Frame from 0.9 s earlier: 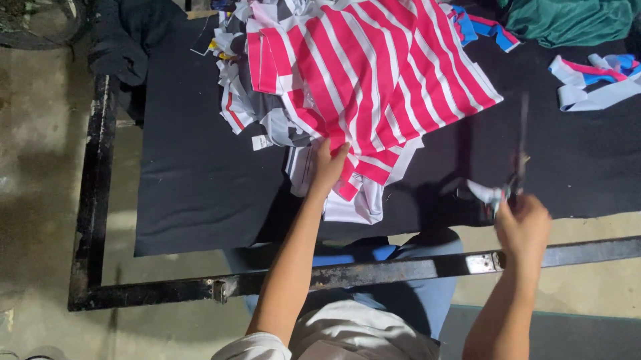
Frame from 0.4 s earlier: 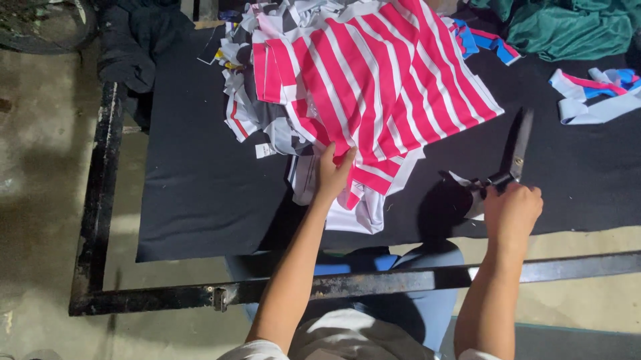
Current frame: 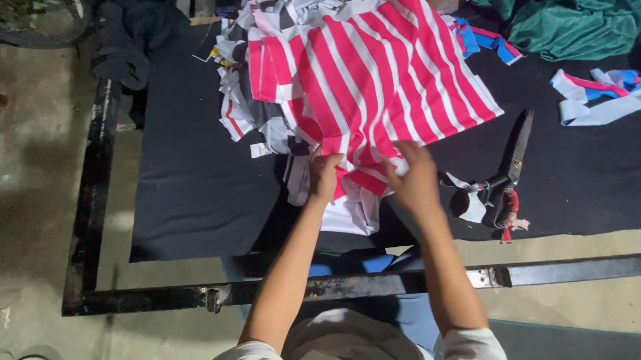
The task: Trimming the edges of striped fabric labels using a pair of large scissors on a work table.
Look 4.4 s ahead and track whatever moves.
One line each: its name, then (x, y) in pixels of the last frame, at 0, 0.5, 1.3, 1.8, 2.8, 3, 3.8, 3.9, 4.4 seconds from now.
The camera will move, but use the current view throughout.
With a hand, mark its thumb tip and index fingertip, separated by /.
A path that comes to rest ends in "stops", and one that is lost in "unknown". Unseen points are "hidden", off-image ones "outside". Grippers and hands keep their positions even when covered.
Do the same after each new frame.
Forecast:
pink and white striped fabric piece: (386, 85) (396, 81) (384, 122) (402, 178) (348, 79) (355, 86) (350, 105) (350, 111) (353, 128)
left hand: (344, 157)/(343, 142) (394, 181)/(374, 181) (314, 130)/(324, 130) (317, 120)/(315, 127) (271, 101)/(285, 95) (309, 125)/(324, 124) (323, 139)/(300, 129) (319, 145)/(297, 136) (321, 131)/(307, 125)
right hand: (383, 159)/(390, 145) (386, 151)/(383, 152) (385, 176)/(379, 186) (497, 190)/(485, 189) (360, 176)/(357, 165) (339, 186)/(336, 175) (380, 164)/(382, 158) (384, 146)/(385, 141) (374, 129)/(376, 122)

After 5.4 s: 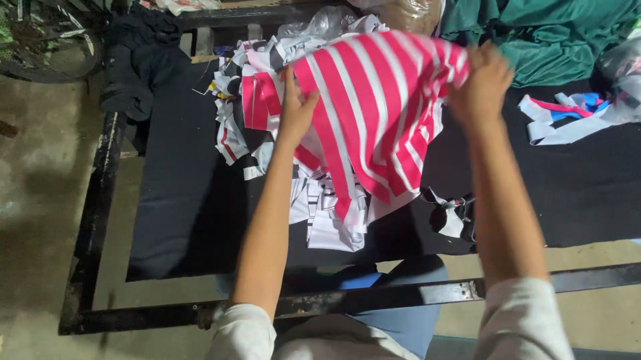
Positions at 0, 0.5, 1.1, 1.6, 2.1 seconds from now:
pink and white striped fabric piece: (376, 105) (385, 108) (383, 115) (379, 117) (374, 123)
large scissors with cloth-wrapped handles: (473, 212) (473, 212) (479, 190) (476, 190) (464, 207)
left hand: (317, 90)/(289, 66) (329, 158)/(320, 151) (347, 149)/(326, 143) (347, 154)/(335, 147) (341, 149)/(328, 147)
right hand: (448, 88)/(469, 48) (367, 175)/(368, 169) (457, 199)/(472, 203) (461, 211)/(477, 213) (450, 216)/(453, 215)

